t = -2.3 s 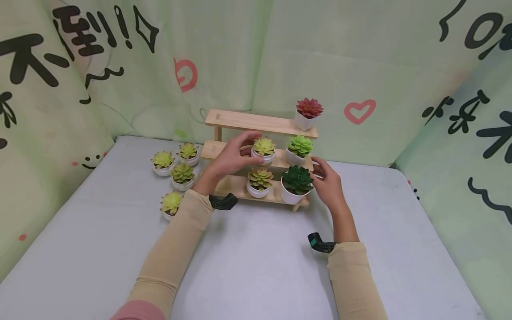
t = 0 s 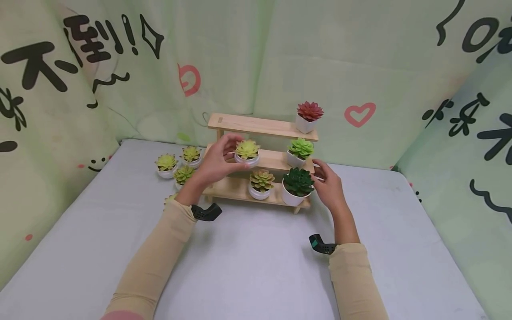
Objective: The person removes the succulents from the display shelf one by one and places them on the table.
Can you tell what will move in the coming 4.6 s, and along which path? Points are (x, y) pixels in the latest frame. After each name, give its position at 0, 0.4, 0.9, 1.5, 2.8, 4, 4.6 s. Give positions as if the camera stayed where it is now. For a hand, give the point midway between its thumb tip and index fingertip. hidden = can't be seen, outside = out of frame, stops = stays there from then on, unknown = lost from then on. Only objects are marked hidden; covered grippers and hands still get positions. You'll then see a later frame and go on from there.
yellow-green succulent in round white pot: (247, 154) (236, 155) (214, 155) (188, 159) (160, 175) (158, 189) (155, 187)
left hand: (254, 152) (242, 154) (220, 153) (194, 158) (169, 172) (168, 187) (168, 183)

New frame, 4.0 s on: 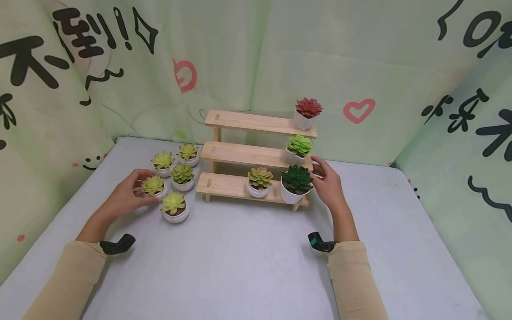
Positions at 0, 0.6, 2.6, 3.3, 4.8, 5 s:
left hand: (165, 186) (165, 181) (199, 175) (218, 173) (251, 169) (252, 170)

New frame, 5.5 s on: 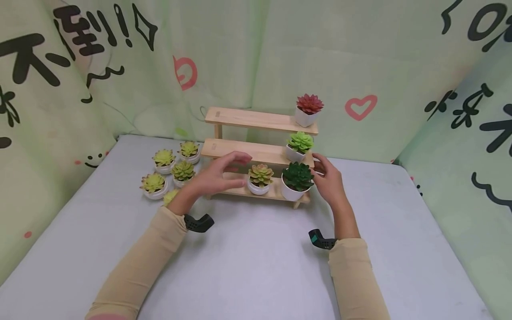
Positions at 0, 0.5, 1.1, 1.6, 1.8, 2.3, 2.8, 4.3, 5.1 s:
red-tipped olive succulent in round white pot: (260, 179) (260, 179) (260, 179) (260, 179) (259, 180) (256, 178) (247, 176) (211, 171) (184, 174)
left hand: (257, 170) (262, 175) (267, 176) (268, 177) (268, 177) (265, 176) (256, 173) (221, 169) (196, 172)

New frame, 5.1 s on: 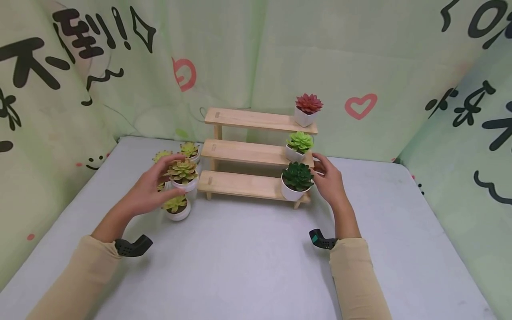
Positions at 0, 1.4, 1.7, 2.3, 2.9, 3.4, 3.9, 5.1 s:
red-tipped olive succulent in round white pot: (183, 175) (144, 196) (141, 202) (139, 214) (140, 219) stops
left hand: (195, 173) (158, 191) (156, 197) (158, 209) (157, 215) (158, 214) (157, 201) (179, 175)

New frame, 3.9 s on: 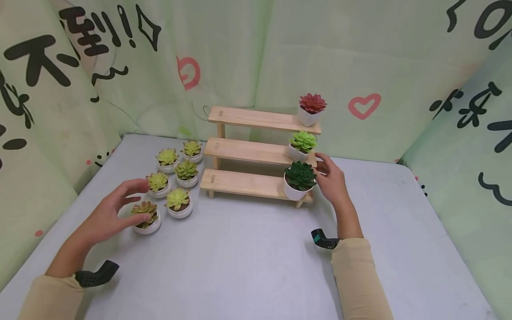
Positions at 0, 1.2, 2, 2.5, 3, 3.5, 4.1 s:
left hand: (160, 198) (182, 173) (198, 165) (206, 156) (219, 144) (228, 136) (227, 139)

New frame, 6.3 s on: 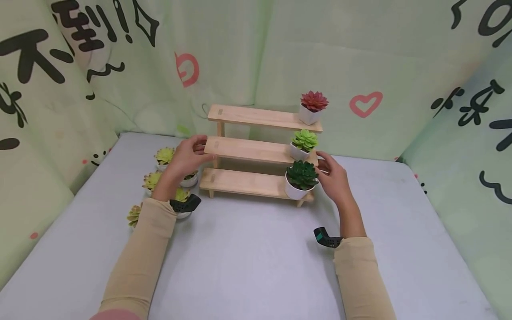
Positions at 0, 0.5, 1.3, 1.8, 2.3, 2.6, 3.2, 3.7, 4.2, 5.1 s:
right hand: (320, 159) (320, 159) (333, 150) (336, 137) (332, 124) (330, 120) (327, 115) (325, 112) (322, 109) (320, 109)

